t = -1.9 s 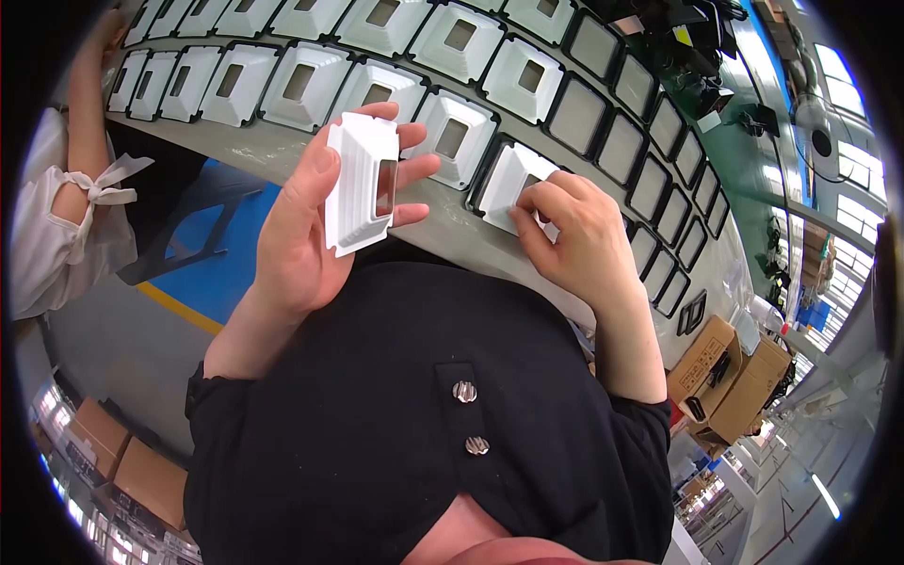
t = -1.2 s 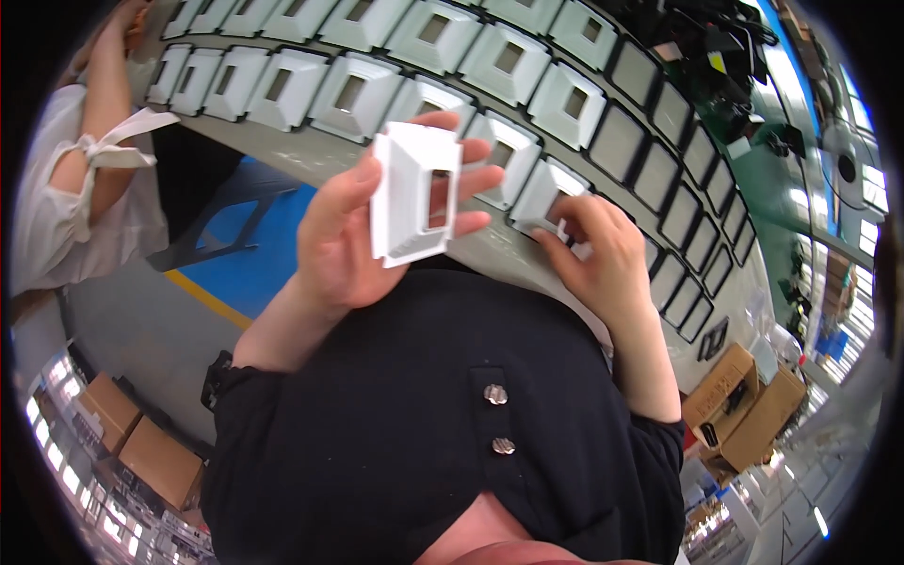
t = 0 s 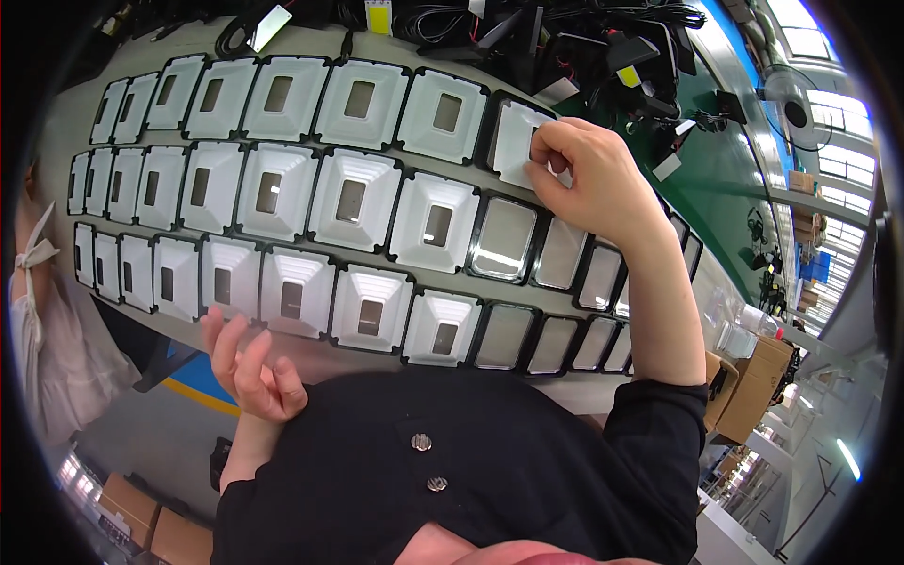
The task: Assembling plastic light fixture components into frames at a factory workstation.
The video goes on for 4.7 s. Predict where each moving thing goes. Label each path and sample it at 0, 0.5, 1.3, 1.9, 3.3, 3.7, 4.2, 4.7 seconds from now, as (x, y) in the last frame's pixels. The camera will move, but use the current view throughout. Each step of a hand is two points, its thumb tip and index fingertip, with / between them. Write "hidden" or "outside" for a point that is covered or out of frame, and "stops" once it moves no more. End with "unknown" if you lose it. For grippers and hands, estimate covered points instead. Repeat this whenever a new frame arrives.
left hand: (279, 358)/(262, 334) (277, 354)/(270, 338) (272, 351)/(273, 334) (373, 334)/(387, 303) (308, 319)/(306, 274) (365, 343)/(373, 299) (353, 353)/(358, 317) (346, 368)/(354, 335)
right hand: (542, 171)/(552, 161) (530, 159)/(539, 149) (529, 189)/(534, 168) (487, 267)/(484, 249) (716, 330)/(716, 300) (713, 327)/(720, 317) (735, 323)/(738, 320) (736, 325)/(736, 322)

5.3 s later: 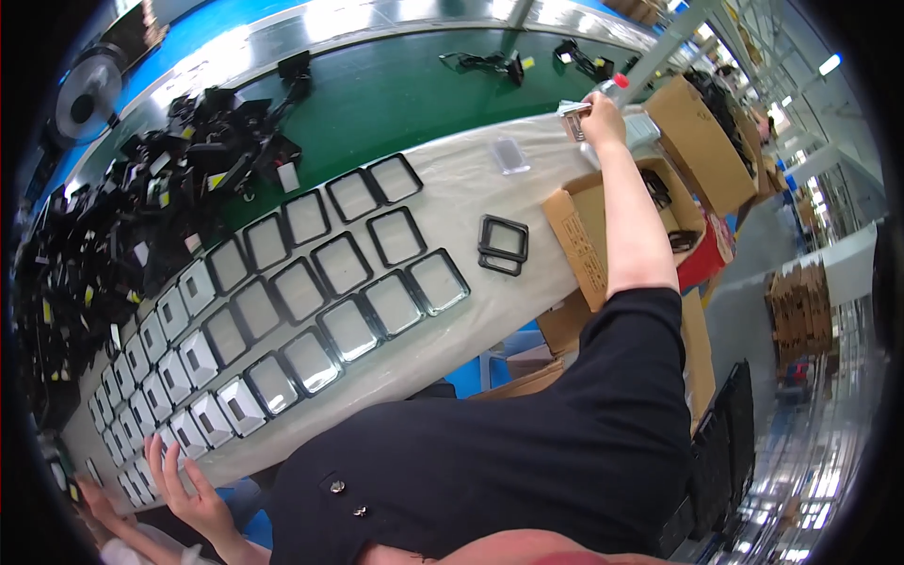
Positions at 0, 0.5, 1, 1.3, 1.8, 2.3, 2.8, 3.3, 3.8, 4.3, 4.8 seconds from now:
stack of white plastic reflectors: (575, 120) (228, 412) (172, 456) (186, 468) (172, 441) (164, 473) (181, 481) (184, 483) (187, 483) (192, 481) (173, 477)
left hand: (181, 463)/(170, 445) (190, 383)/(247, 341) (167, 449)/(192, 393) (186, 456)/(212, 414) (174, 473)/(193, 397) (181, 468)/(181, 400) (195, 482)/(211, 438) (196, 477)/(213, 438) (207, 478)/(214, 436) (203, 479)/(223, 424) (204, 467)/(178, 410)
right hand: (583, 107)/(587, 102) (287, 401)/(276, 417) (249, 458)/(217, 457) (253, 462)/(236, 456) (199, 402)/(186, 366) (234, 469)/(212, 415) (256, 487)/(172, 442) stops

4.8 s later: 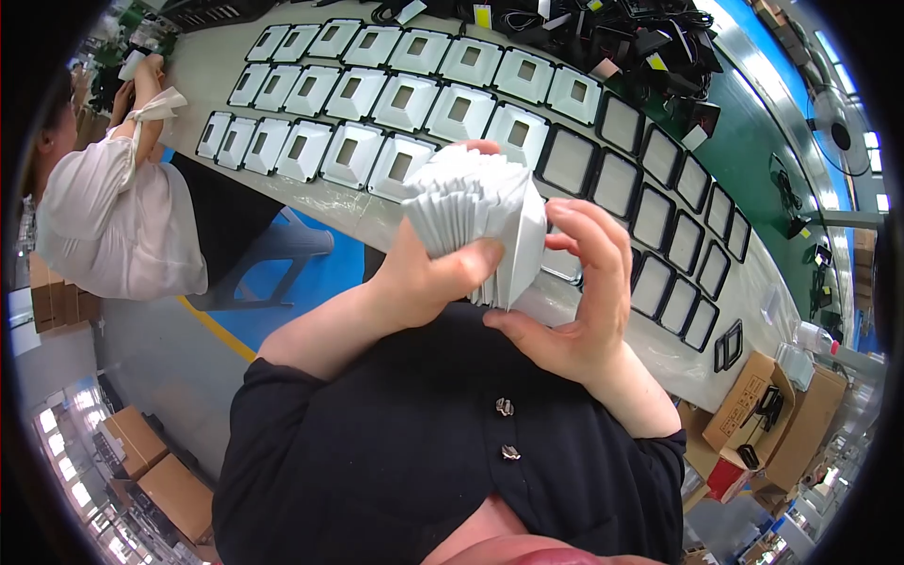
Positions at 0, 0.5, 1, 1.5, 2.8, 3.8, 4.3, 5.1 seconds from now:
stack of white plastic reflectors: (477, 220) (474, 223) (443, 210) (436, 169) (461, 194) (456, 176) (468, 189) (476, 231)
white plastic reflector: hidden (555, 236) (648, 176) (621, 120) stops
white plastic reflector: hidden hidden hidden hidden (484, 201) (567, 165) (567, 157) (567, 157)
left hand: (496, 246)/(490, 147) (481, 247)/(479, 142) (447, 224)/(472, 157) (446, 177)/(453, 131) (438, 176)/(503, 155) (454, 158)/(493, 159) (467, 182)/(507, 153) (500, 262)/(495, 171)
right hand: (491, 308)/(561, 206) (545, 297)/(558, 218) (615, 208)/(663, 193) (607, 144)/(640, 132) (497, 261)/(495, 216) (577, 186)/(581, 179) (505, 284)/(509, 207) (498, 298)/(529, 267)

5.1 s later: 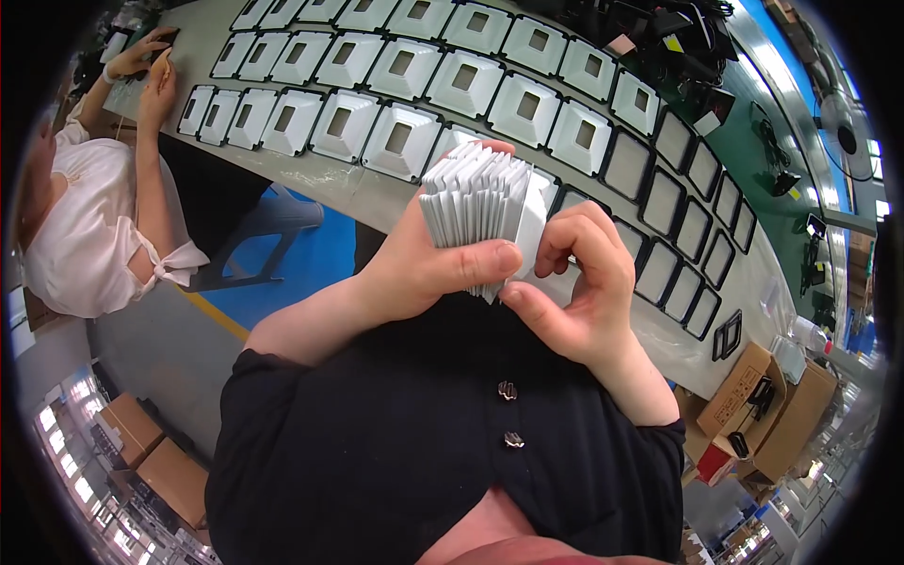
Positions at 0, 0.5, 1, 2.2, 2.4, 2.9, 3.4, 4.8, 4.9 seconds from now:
stack of white plastic reflectors: (483, 215) (466, 213) (462, 220) (421, 197) (420, 192) (464, 208) (491, 191) (492, 155) (492, 154)
white plastic reflector: hidden hidden hidden hidden hidden hidden (644, 183) (672, 131) (670, 132)
left hand: (512, 253)/(504, 148) (487, 251)/(479, 142) (487, 259)/(481, 151) (401, 174)/(466, 155) (396, 168)/(464, 151) (464, 201)/(505, 150) (489, 171)/(530, 160) (497, 154)/(512, 141) (497, 154)/(512, 141)
right hand: (506, 289)/(540, 256) (498, 286)/(528, 258) (494, 289)/(522, 261) (581, 253)/(591, 249) (573, 245)/(584, 242) (523, 281)/(527, 220) (640, 221)/(650, 209) (659, 129)/(668, 119) (654, 128)/(663, 119)

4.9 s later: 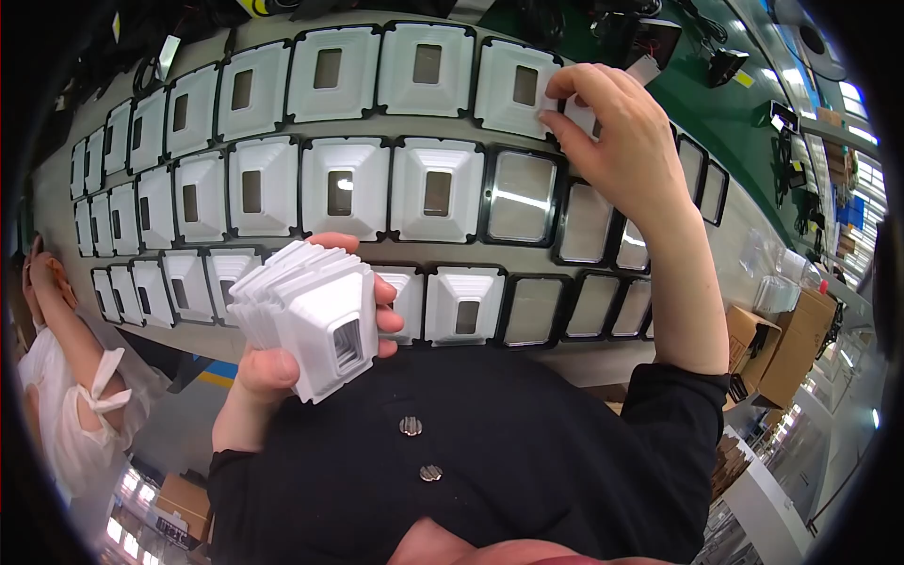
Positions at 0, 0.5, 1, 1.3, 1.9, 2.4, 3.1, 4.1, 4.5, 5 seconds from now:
stack of white plastic reflectors: (307, 316) (317, 354) (329, 456) (337, 466) (306, 438) (361, 418) (344, 397) (322, 374) (338, 414) (346, 439)
white plastic reflector: hidden hidden hidden hidden hidden hidden (591, 236) (513, 197) (517, 204) (517, 204)
left hand: (291, 370)/(347, 234) (327, 407)/(358, 265) (336, 508)/(375, 413) (347, 510)/(383, 421) (278, 483)/(320, 332) (335, 420)/(412, 379) (302, 412)/(394, 320) (286, 387)/(369, 291) (316, 419)/(389, 357) (330, 444)/(398, 391)
right hand: (557, 114)/(568, 99) (410, 422)/(334, 302) (393, 464)/(313, 439) (399, 470)/(323, 465) (394, 451)/(362, 466) (439, 434)/(387, 470) (632, 234)/(636, 201) (544, 216)/(546, 200) (394, 457)/(327, 407) (392, 479)/(347, 419)

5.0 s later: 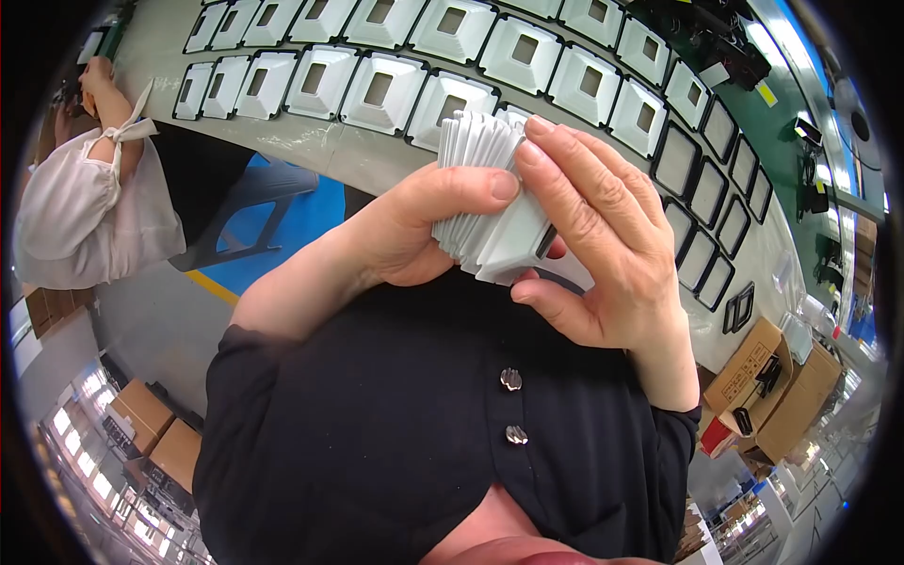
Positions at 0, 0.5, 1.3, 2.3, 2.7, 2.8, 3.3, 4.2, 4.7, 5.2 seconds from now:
stack of white plastic reflectors: (494, 198) (514, 218) (494, 192) (475, 164) (512, 196) (516, 197) (498, 165) (492, 127) (521, 148) (502, 197)
white plastic reflector: hidden hidden (652, 228) (622, 213) stops
white plastic reflector: hidden hidden hidden hidden hidden hidden (728, 150) (710, 137) (722, 127) (722, 127)
left hand: (502, 167)/(558, 175) (531, 196)/(576, 196) (485, 155)/(539, 160) (460, 124)/(518, 132) (516, 162)/(561, 177) (527, 165)/(568, 176) (504, 147)/(536, 150) (501, 114)/(517, 112) (531, 128)/(553, 129) (528, 181)/(565, 181)
right hand: (509, 285)/(527, 154) (550, 293)/(559, 199) (680, 256)/(691, 236) (637, 241)/(649, 230) (596, 230)/(579, 176) (581, 219)/(550, 161) (747, 176)/(747, 169) (731, 158)/(735, 161) (703, 152)/(706, 100) (577, 226)/(551, 163)

